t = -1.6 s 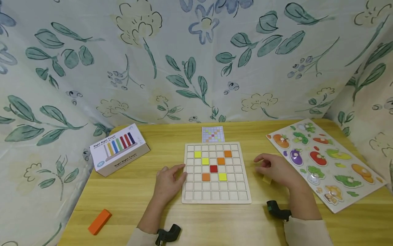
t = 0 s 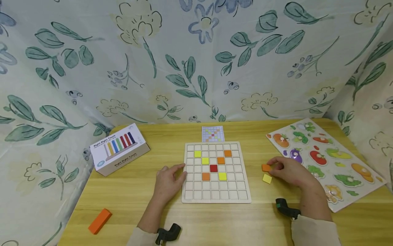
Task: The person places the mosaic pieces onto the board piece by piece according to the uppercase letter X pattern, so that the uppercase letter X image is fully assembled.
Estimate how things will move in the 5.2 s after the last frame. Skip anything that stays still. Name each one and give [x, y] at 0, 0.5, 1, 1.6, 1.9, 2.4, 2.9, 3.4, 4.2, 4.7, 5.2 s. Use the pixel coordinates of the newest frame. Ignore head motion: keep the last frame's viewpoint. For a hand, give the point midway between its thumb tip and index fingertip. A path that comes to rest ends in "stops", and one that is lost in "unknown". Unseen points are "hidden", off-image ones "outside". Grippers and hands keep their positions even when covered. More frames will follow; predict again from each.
orange square mosaic tile: [266, 167] [256, 166] [241, 168] [224, 175] [216, 179] [200, 187] stops
yellow square mosaic tile: [267, 178] [267, 178] [267, 178] [267, 178] [267, 178] [267, 178] [267, 178] [267, 178] [267, 178] [267, 178] [252, 179]
right hand: [272, 170] [261, 168] [247, 170] [230, 177] [222, 182] [207, 188] [203, 187] [209, 183] [259, 169] [272, 180] [257, 182]

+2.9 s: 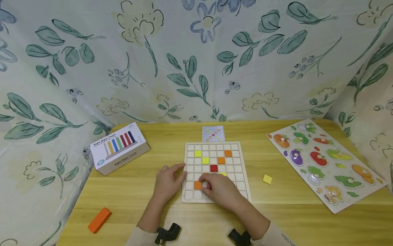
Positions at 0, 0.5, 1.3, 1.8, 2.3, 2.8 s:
yellow square mosaic tile: [267, 179] [267, 179] [267, 179] [267, 178] [252, 179] hidden
right hand: [203, 187] [210, 183] [260, 169] [272, 181] [258, 182] unknown

